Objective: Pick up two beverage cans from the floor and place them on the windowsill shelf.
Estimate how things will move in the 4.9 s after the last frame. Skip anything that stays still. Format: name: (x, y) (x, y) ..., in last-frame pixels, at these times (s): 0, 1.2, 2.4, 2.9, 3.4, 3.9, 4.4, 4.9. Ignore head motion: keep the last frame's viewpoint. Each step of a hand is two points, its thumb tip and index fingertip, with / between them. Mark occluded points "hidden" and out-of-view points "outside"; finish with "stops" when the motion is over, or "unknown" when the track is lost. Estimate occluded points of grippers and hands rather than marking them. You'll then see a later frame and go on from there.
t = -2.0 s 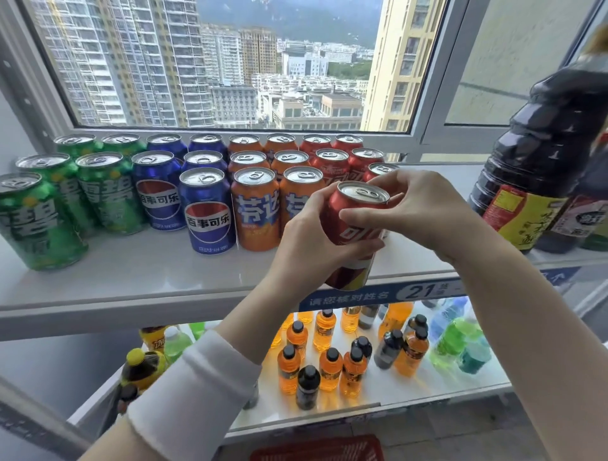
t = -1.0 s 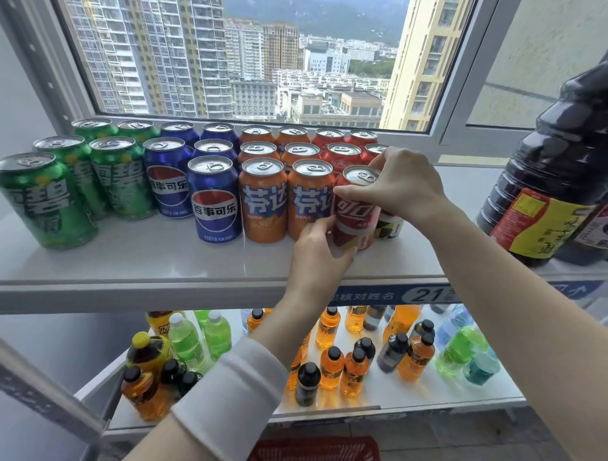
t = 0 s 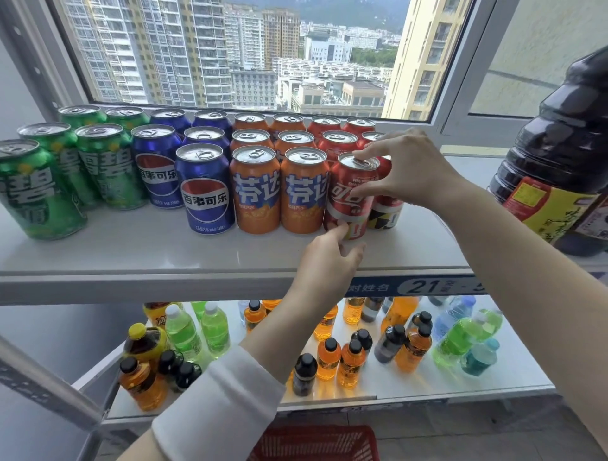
left hand: (362, 241)/(343, 216) (368, 226)/(348, 205) (388, 236)/(352, 208) (357, 241)/(340, 204) (141, 337)/(137, 277) outside outside outside
right hand: (347, 192)/(352, 148) (390, 181)/(408, 155) (366, 180)/(370, 151) (369, 189)/(382, 152) (209, 307)/(239, 250) outside outside outside

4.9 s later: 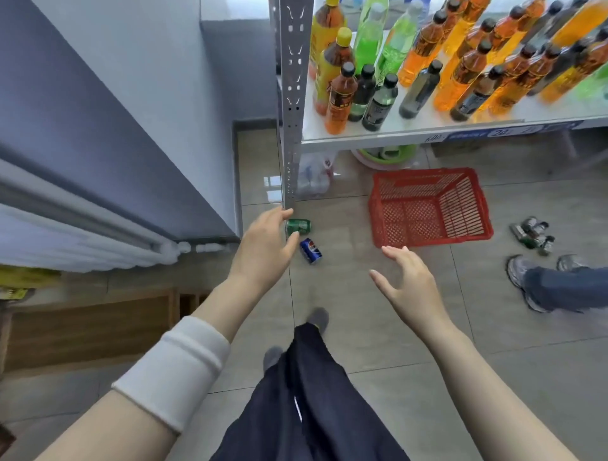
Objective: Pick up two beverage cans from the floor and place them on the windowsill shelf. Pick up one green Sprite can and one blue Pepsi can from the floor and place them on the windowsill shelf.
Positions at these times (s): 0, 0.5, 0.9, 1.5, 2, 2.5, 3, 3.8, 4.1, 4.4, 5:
green Sprite can: (298, 226) (298, 226) (298, 226) (300, 228) (295, 233) (283, 270) (315, 329) (467, 269) (503, 195) (558, 116) outside
blue Pepsi can: (311, 250) (311, 250) (311, 250) (310, 250) (323, 256) (331, 284) (376, 342) (553, 295) (601, 215) outside outside
left hand: (296, 231)/(290, 205) (302, 231)/(300, 217) (295, 243)/(291, 227) (298, 236)/(299, 221) (302, 238)/(292, 233) (292, 278)/(287, 268) (330, 349)/(315, 317) (501, 290)/(451, 253) (532, 210)/(491, 179) (602, 125)/(537, 95) outside
right hand: (370, 271)/(382, 248) (331, 254)/(344, 244) (317, 251)/(330, 248) (305, 252)/(310, 247) (316, 255)/(320, 255) (322, 281)/(325, 281) (368, 338)/(368, 326) (542, 290)/(528, 271) (593, 209)/(566, 196) outside outside

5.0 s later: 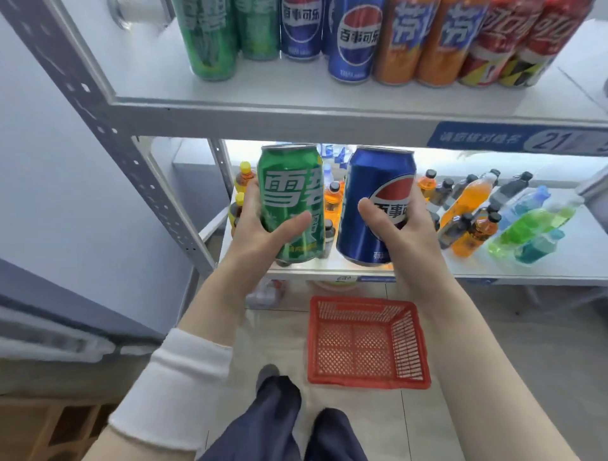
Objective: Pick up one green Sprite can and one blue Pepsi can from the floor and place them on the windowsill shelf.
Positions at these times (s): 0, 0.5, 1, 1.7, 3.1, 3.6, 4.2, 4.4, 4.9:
green Sprite can: (292, 202) (245, 73) (256, 50) (257, 42) (258, 26) stops
blue Pepsi can: (374, 205) (342, 79) (322, 58) (316, 54) (312, 36) (311, 34) (315, 42) stops
left hand: (312, 218)/(288, 178) (255, 86)/(236, 54) (276, 72)/(244, 22) (266, 36)/outside (257, 17)/outside (265, 18)/outside (217, 27)/outside (218, 37)/outside outside
right hand: (355, 205)/(369, 185) (294, 72)/(337, 41) (290, 45)/outside (286, 32)/outside (289, 15)/outside (297, 11)/outside (243, 7)/outside (244, 7)/outside outside

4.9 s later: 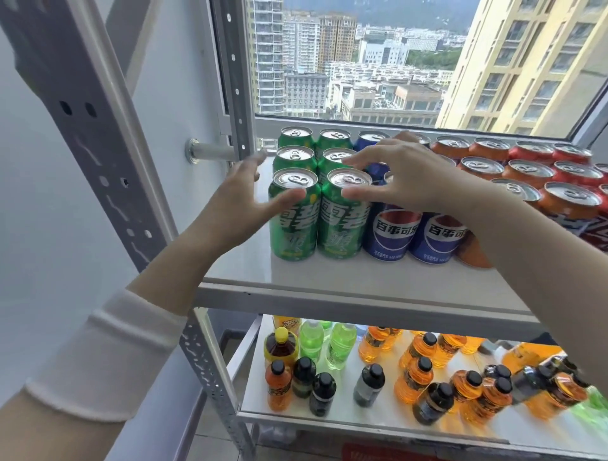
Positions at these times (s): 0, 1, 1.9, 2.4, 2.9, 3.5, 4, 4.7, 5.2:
left hand: (305, 191)/(270, 145) (291, 143)/(291, 148) (304, 121)/(295, 140) (287, 128)/(291, 133) (289, 129)/(292, 138) (384, 148)/(380, 129) (386, 150)/(383, 136) (438, 190)/(429, 162) (427, 215)/(431, 175)
right hand: (341, 192)/(338, 159) (330, 165)/(330, 147) (322, 145)/(327, 126) (321, 148)/(322, 136) (320, 146)/(321, 134) (401, 153)/(399, 135) (405, 152)/(402, 137) (448, 178)/(432, 150) (441, 200)/(435, 170)

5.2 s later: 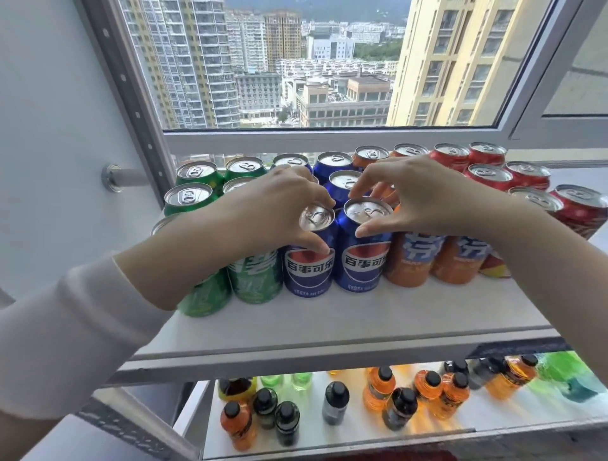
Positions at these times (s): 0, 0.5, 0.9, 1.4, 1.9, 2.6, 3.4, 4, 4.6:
left hand: (336, 250)/(341, 200) (357, 177)/(350, 147) (323, 193)/(325, 170) (320, 193)/(322, 173) (363, 160)/(350, 143) (388, 160)/(377, 146) (396, 165)/(384, 153) (354, 156)/(339, 162) (475, 153)/(452, 137)
right hand: (349, 232)/(343, 195) (435, 169)/(421, 146) (342, 184)/(340, 159) (335, 192)/(330, 164) (406, 147)/(400, 127) (398, 168)/(393, 143) (406, 171)/(397, 154) (424, 155)/(414, 139) (476, 160)/(469, 141)

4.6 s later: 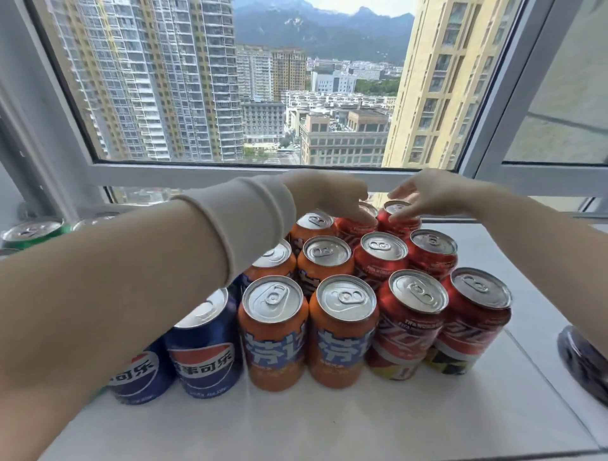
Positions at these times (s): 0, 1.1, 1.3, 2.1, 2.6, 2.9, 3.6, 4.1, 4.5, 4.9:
left hand: (377, 218)/(363, 194) (403, 207)/(389, 192) (470, 305)/(447, 241) (476, 328)/(444, 256) (469, 296)/(442, 249) (483, 294)/(447, 241) (420, 229)/(387, 196) (395, 211)/(359, 194) (365, 219)/(330, 226) (349, 215)/(321, 225)
right hand: (385, 223)/(386, 199) (407, 216)/(403, 200) (519, 266)/(469, 230) (579, 267)/(470, 244) (484, 231)/(404, 240) (474, 225)/(403, 232) (461, 203)/(398, 213) (473, 198)/(414, 207) (474, 192)/(407, 208) (460, 194)/(388, 216)

